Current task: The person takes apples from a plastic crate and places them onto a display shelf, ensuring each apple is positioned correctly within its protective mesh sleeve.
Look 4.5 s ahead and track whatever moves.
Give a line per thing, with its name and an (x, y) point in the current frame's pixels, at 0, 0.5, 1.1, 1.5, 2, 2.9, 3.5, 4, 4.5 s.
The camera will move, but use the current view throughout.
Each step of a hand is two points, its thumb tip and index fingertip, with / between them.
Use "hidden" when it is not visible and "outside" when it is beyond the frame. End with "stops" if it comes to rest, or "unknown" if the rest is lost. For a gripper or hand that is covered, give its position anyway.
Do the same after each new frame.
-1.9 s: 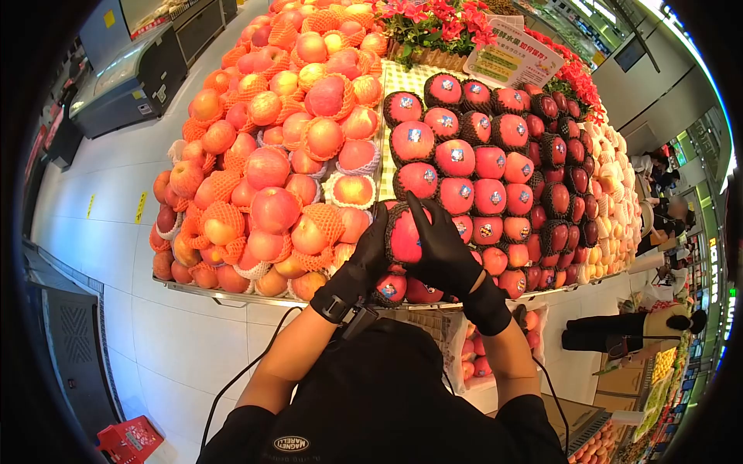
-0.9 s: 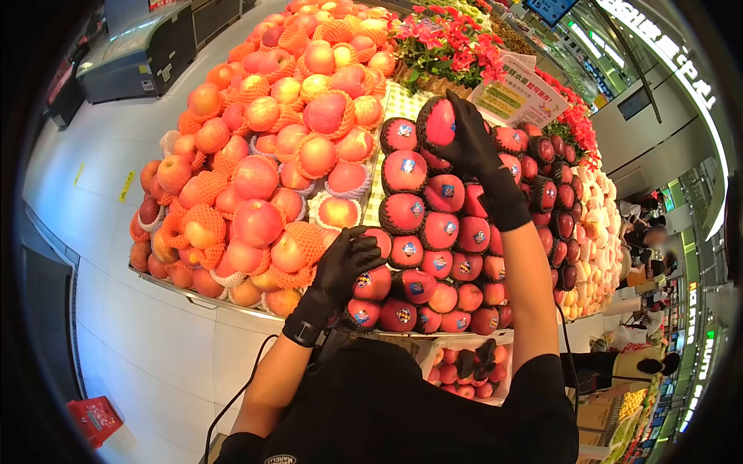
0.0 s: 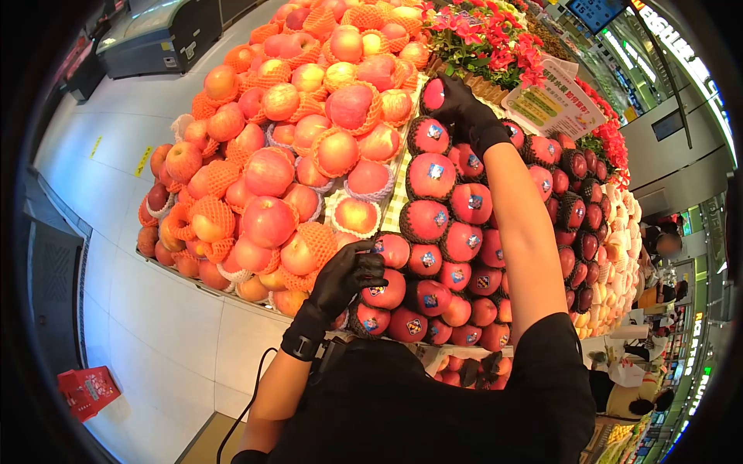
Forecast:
left hand: (352, 248)/(373, 245) (347, 246)/(365, 242) (348, 249)/(364, 243) (345, 249)/(366, 248) (334, 249)/(354, 253) (343, 263)/(363, 267) (341, 256)/(360, 256) (335, 252)/(354, 252) (310, 246)/(313, 267)
right hand: (430, 116)/(437, 71) (434, 119)/(436, 73) (448, 98)/(444, 69) (461, 101)/(458, 78) (487, 135)/(483, 121) (457, 122)/(453, 76) (443, 117)/(437, 80) (468, 88)/(469, 74) (516, 198)/(511, 208)

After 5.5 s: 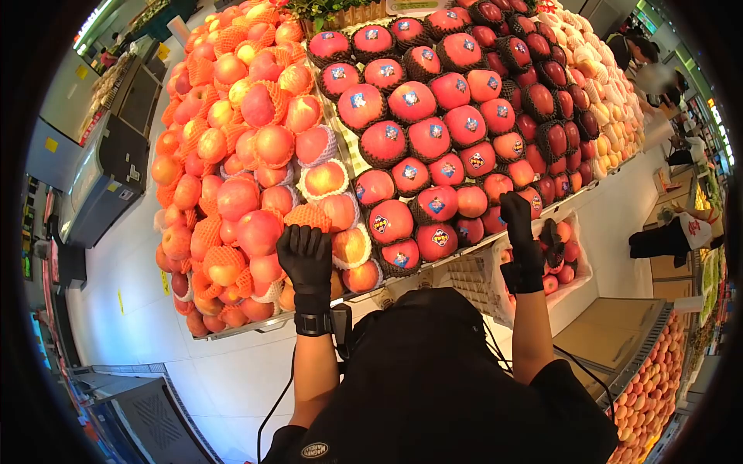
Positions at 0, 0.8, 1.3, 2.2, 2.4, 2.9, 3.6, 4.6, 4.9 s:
black mesh sleeve: hidden hidden hidden (563, 252) (563, 252) (563, 252) (563, 252) (551, 231) (535, 233)
left hand: (287, 228)/(291, 251) (317, 221)/(318, 243) (398, 217)/(394, 239) (456, 230)/(452, 247) (464, 241)/(461, 252) (469, 236)/(474, 250) (456, 239)/(460, 252) (535, 239)/(531, 230) (552, 263)/(554, 242)
right hand: (502, 198)/(501, 206) (531, 214)/(531, 231) (552, 228)/(550, 236) (566, 258)/(564, 258) (554, 273)/(551, 273) (539, 284)/(536, 286) (560, 259)/(567, 258) (571, 237)/(569, 236) (554, 237)/(552, 237)

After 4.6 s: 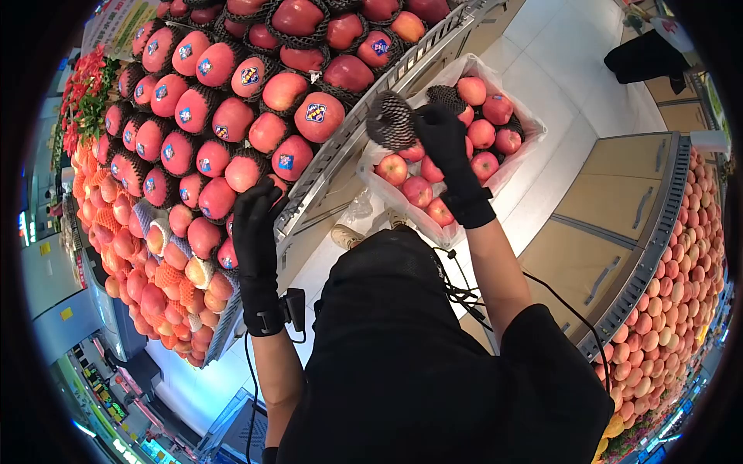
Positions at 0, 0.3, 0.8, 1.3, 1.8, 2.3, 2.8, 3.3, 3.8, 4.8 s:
black mesh sleeve: (391, 121) (327, 157) (320, 180) (322, 202) (302, 202) (296, 205) (300, 196) (302, 190) (304, 185) (242, 211)
large red apple with blue sticker: (497, 109) (497, 109) (497, 109) (497, 109) (497, 109) (497, 109) (497, 111) (495, 107) (496, 110) (421, 19)
left hand: (265, 201)/(268, 184) (326, 207)/(319, 172) (301, 205)/(293, 189) (313, 227)/(301, 205) (295, 225)/(280, 204) (289, 222)/(275, 202) (293, 209)/(280, 190) (292, 204)/(280, 185) (292, 198)/(282, 180) (232, 235)/(224, 223)
right hand: (414, 117)/(417, 114) (347, 150)/(356, 146) (341, 161)/(351, 166) (409, 136)/(405, 148) (485, 131)/(499, 129) (493, 104)/(510, 104) (491, 103)/(504, 104) (487, 102)/(509, 104) (486, 108)/(506, 104) (429, 33)/(416, 31)

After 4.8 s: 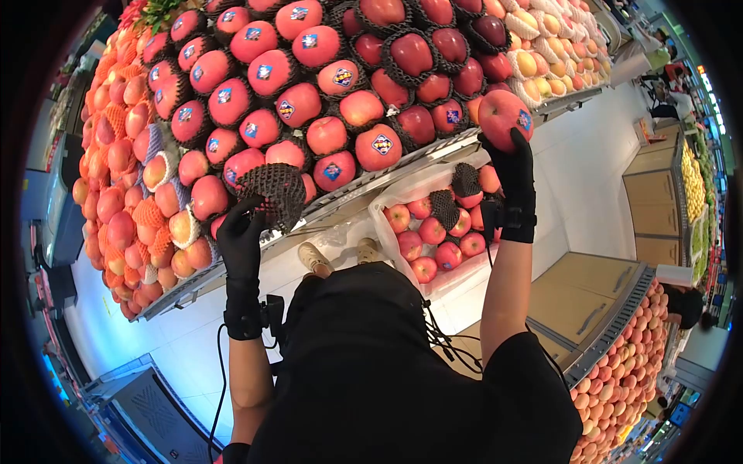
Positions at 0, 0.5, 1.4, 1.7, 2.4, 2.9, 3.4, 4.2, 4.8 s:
black mesh sleeve: (273, 195) (225, 177) (209, 168) (198, 159) (157, 162) (134, 180) (143, 172) (125, 148) (133, 125)
large red apple with blue sticker: (505, 118) (343, 134) (226, 209) (214, 197) (129, 213) (95, 237) (95, 229) (93, 191) (93, 183)
left hand: (261, 214)/(258, 198) (231, 211)/(222, 187) (224, 210)/(240, 177) (231, 199)/(229, 178) (192, 202)/(181, 178) (167, 222)/(149, 194) (173, 219)/(159, 192) (140, 184)/(154, 150) (168, 189)/(162, 161)
right hand: (506, 133)/(495, 124) (372, 136)/(366, 124) (256, 228)/(266, 145) (242, 225)/(252, 142) (189, 215)/(191, 142) (158, 233)/(151, 158) (153, 231)/(155, 158) (160, 189)/(138, 123) (131, 214)/(122, 121)

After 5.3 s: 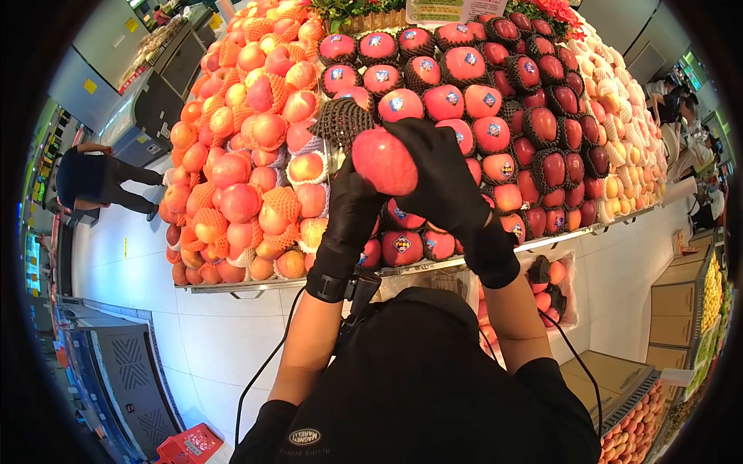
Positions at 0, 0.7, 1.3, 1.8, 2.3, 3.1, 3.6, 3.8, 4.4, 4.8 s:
black mesh sleeve: (344, 123) (324, 121) (327, 119) (358, 120) (358, 121) (365, 136) (364, 159) (366, 144) (358, 141) (357, 131)
large red apple with blue sticker: (385, 161) (383, 160) (422, 169) (406, 173) (411, 177) (385, 173) (410, 162) (416, 160) (403, 164) (414, 165)
left hand: (378, 176)/(377, 150) (380, 185)/(354, 141) (407, 209)/(359, 137) (391, 204)/(373, 146) (417, 220)/(372, 137) (356, 164)/(381, 162) (331, 160)/(379, 168) (357, 168)/(377, 165) (375, 177)/(375, 166) (408, 201)/(384, 150)
right hand: (392, 192)/(390, 127) (421, 168)/(413, 156) (456, 175)/(422, 154) (407, 212)/(423, 127) (417, 212)/(420, 137) (404, 211)/(415, 139) (409, 185)/(423, 137) (445, 147)/(419, 145) (441, 154)/(408, 149) (423, 174)/(416, 158)

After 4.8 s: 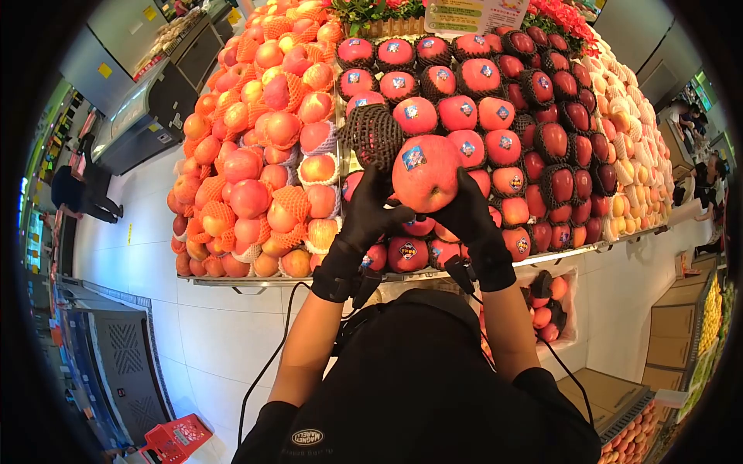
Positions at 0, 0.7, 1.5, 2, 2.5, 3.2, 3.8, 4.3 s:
black mesh sleeve: (373, 136) (382, 138) (388, 155) (391, 153) (394, 160) (405, 171) (399, 178) (385, 171)
large red apple with blue sticker: (426, 173) (438, 193) (431, 189) (416, 184) (424, 187) (428, 179) (422, 187) (407, 188)
left hand: (418, 208)/(398, 156) (396, 186)/(393, 165) (391, 175)/(385, 165) (400, 186)/(399, 153) (405, 201)/(401, 153) (405, 200)/(407, 151) (390, 180)/(389, 164) (388, 185)/(385, 159)
right hand: (434, 182)/(429, 166) (470, 189)/(453, 180) (457, 200)/(433, 179) (430, 190)/(420, 168) (448, 196)/(435, 178) (415, 195)/(432, 154) (411, 212)/(427, 154) (402, 218)/(409, 157)

